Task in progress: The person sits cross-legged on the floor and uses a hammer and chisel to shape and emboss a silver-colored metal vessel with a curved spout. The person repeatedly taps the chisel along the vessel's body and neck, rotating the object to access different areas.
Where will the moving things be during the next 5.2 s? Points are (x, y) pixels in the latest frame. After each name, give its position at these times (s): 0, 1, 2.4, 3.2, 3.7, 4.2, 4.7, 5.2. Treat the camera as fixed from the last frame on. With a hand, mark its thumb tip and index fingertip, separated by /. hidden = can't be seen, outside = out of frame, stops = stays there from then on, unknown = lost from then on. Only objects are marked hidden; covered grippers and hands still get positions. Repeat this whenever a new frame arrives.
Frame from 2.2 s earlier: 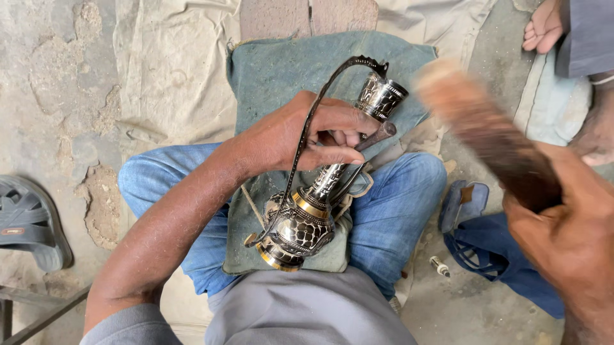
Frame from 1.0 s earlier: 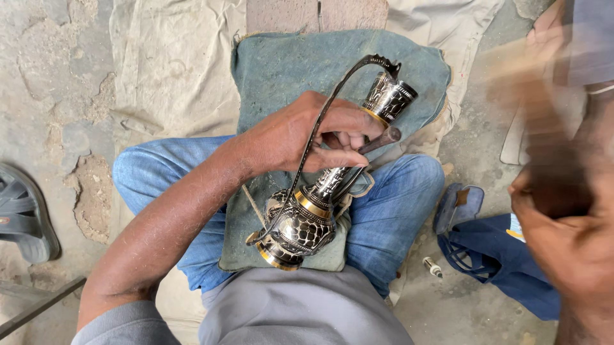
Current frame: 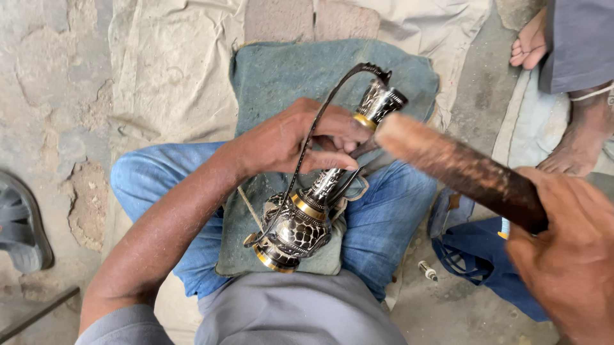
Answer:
metal chisel: (365, 147) (378, 140) stops
wooden mallet stick: (462, 171) (557, 128) (590, 132) (571, 175) (523, 121) (570, 111) (476, 138) (516, 132)
left hand: (356, 168)/(372, 138) (360, 167)/(377, 135) (365, 160)/(381, 126) (369, 159)/(386, 124) (369, 164)/(384, 130) (368, 160)/(386, 126) (367, 165)/(380, 133) (367, 160)/(385, 127)
right hand: (512, 202)/(529, 185) (512, 193)/(530, 176) (519, 189)/(546, 169) (519, 176)/(548, 139) (505, 172)/(518, 148) (502, 183)/(529, 161) (508, 182)/(511, 148) (504, 183)/(519, 166)

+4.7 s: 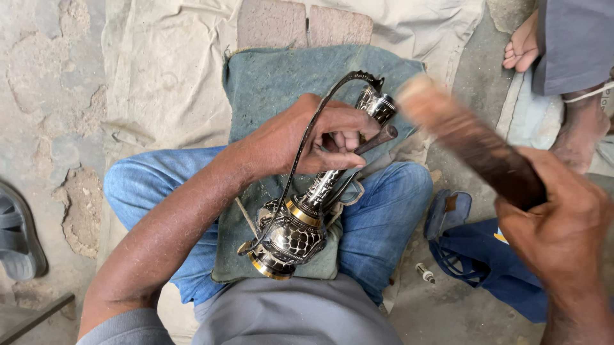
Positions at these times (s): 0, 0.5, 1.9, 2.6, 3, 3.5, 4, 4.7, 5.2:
engraved silver ewer with curved spout: (310, 203) (310, 203) (310, 203) (310, 203) (310, 203) (310, 203) (310, 203) (300, 195) (270, 184)
metal chisel: (375, 141) (375, 142) (375, 142) (377, 143) (381, 144) (371, 145) (216, 137) (264, 186) (252, 152)
wooden mallet stick: (473, 142) (513, 136) (577, 128) (556, 122) (576, 121) (572, 134) (412, 219) (392, 207) (382, 185)
left hand: (363, 170)/(376, 138) (363, 165)/(381, 132) (364, 167)/(378, 135) (363, 168)/(380, 136) (367, 171)/(382, 137) (360, 168)/(376, 137) (243, 158)/(227, 151) (281, 210)/(272, 201) (267, 176)/(258, 162)
right hand: (506, 186)/(508, 153) (501, 187)/(516, 170) (506, 181)/(531, 158) (503, 185)/(526, 164) (512, 186)/(529, 163) (509, 199)/(531, 178) (386, 236)/(395, 220) (366, 213)/(377, 210) (338, 199)/(350, 189)

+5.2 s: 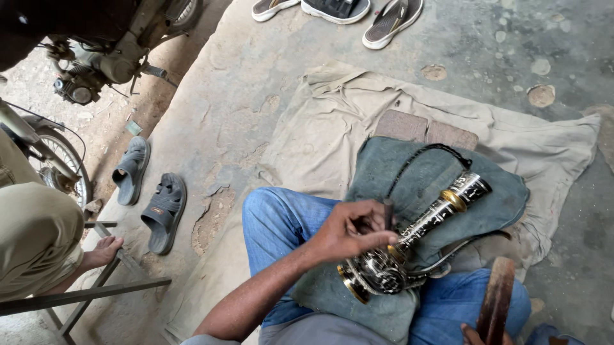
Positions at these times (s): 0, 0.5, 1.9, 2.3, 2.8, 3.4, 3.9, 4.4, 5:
engraved silver ewer with curved spout: (405, 241) (371, 250) stops
metal chisel: (389, 218) (344, 196) (427, 240) (428, 242) (426, 242) (431, 242) (430, 243) (419, 213) (411, 204)
wooden mallet stick: (496, 302) (494, 332) outside (498, 320) (467, 309) (521, 335) (476, 307) outside outside
left hand: (396, 239)/(390, 227) (361, 199)/(359, 191) (411, 246)/(440, 233) (407, 240)/(446, 236) (411, 244)/(444, 236) (411, 250)/(445, 240) (411, 250)/(442, 238) (413, 232)/(432, 211) (405, 227)/(418, 196)
right hand: (441, 300)/(455, 295) (457, 315)/(472, 311) outside/(484, 339) outside/(466, 329) outside/(468, 344) (455, 342)/(480, 340) outside/(472, 338) outside (558, 340)/(587, 331)

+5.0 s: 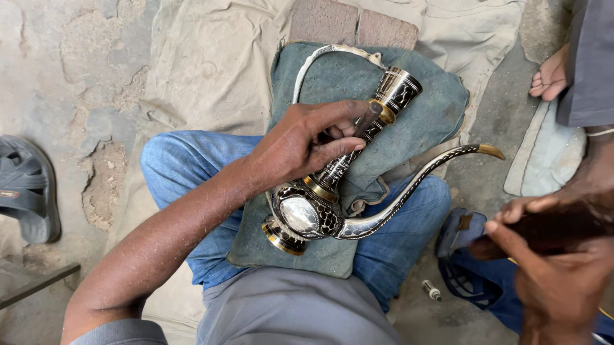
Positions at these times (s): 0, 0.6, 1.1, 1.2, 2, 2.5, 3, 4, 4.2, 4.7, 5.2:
metal chisel: (366, 120) (372, 127) (379, 129) (378, 131) (382, 126) (380, 134) (383, 125) (379, 136) (358, 97) (382, 132) (381, 129)
wooden mallet stick: (547, 233) (508, 141) (543, 119) (500, 150) (606, 107) (512, 153) (509, 131) (510, 154) outside (521, 129) (601, 89)
left hand: (361, 148)/(373, 109) (366, 152)/(377, 111) (371, 157)/(381, 115) (371, 157)/(382, 112) (373, 157)/(381, 113) (374, 160)/(385, 116) (377, 154)/(384, 112) (373, 159)/(380, 121) (364, 131)/(362, 84) (372, 156)/(383, 114) (372, 156)/(382, 113)
right hand: (499, 225)/(525, 213) (542, 185)/(555, 154) (541, 190)/(564, 159) (539, 192)/(562, 162) (573, 185)/(563, 157) (564, 192)/(575, 180) (560, 194)/(559, 162) (567, 200)/(578, 176) (564, 195)/(585, 181) (556, 185)/(567, 152) (555, 179)/(563, 148)

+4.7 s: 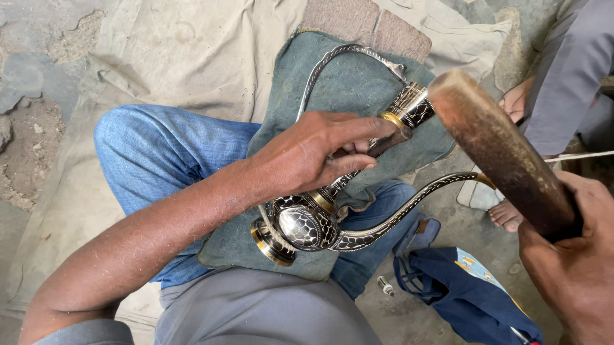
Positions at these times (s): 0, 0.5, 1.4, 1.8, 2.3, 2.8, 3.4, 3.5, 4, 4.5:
engraved silver ewer with curved spout: (328, 193) (328, 193) (328, 193) (328, 193) (328, 193) (328, 193) (335, 218) (342, 209) stops
metal chisel: (388, 143) (386, 139) (386, 134) (388, 141) (391, 139) (279, 121) (341, 179) (354, 161) (392, 139) (394, 148)
wooden mallet stick: (506, 156) (580, 133) (527, 149) (587, 143) (542, 144) (524, 208) (425, 209) (422, 206) (535, 245) (501, 166)
left hand: (372, 166)/(393, 125) (372, 166)/(390, 123) (373, 163)/(394, 120) (371, 165)/(393, 124) (373, 168)/(393, 126) (296, 154)/(291, 113) (348, 205)/(348, 176) (353, 189)/(359, 157) (380, 169)/(401, 133) (379, 168)/(406, 133)
right hand: (525, 212)/(542, 185) (525, 206)/(538, 180) (521, 209)/(531, 190) (531, 210)/(536, 214) (526, 208)/(545, 189) (439, 233)/(457, 225) (368, 219)/(383, 214) (370, 220)/(383, 214) (441, 254)/(468, 230) (518, 223)/(540, 200)

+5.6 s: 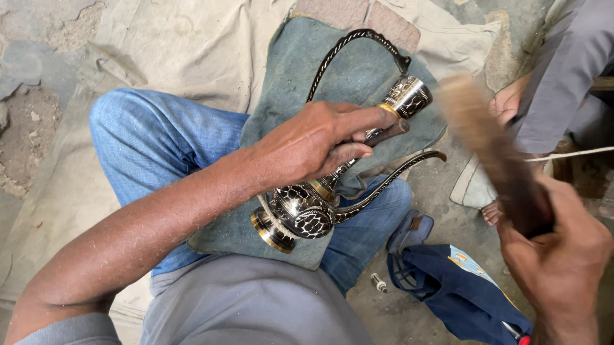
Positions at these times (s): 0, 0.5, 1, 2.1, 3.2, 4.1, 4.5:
metal chisel: (386, 134) (377, 133) (341, 78) (399, 121) (403, 121) stops
wooden mallet stick: (496, 156) (479, 172) (456, 212) (462, 162) (519, 167) (545, 185) (483, 168)
left hand: (374, 155)/(397, 122) (365, 150)/(385, 120) (344, 107)/(343, 80) (385, 138)/(409, 108) (385, 141)/(415, 110) stops
right hand: (503, 210)/(528, 184) (479, 218)/(500, 194) (404, 240)/(424, 219) (441, 213)/(465, 199) (450, 205)/(468, 203) (465, 212)/(483, 201) (457, 217)/(481, 202)

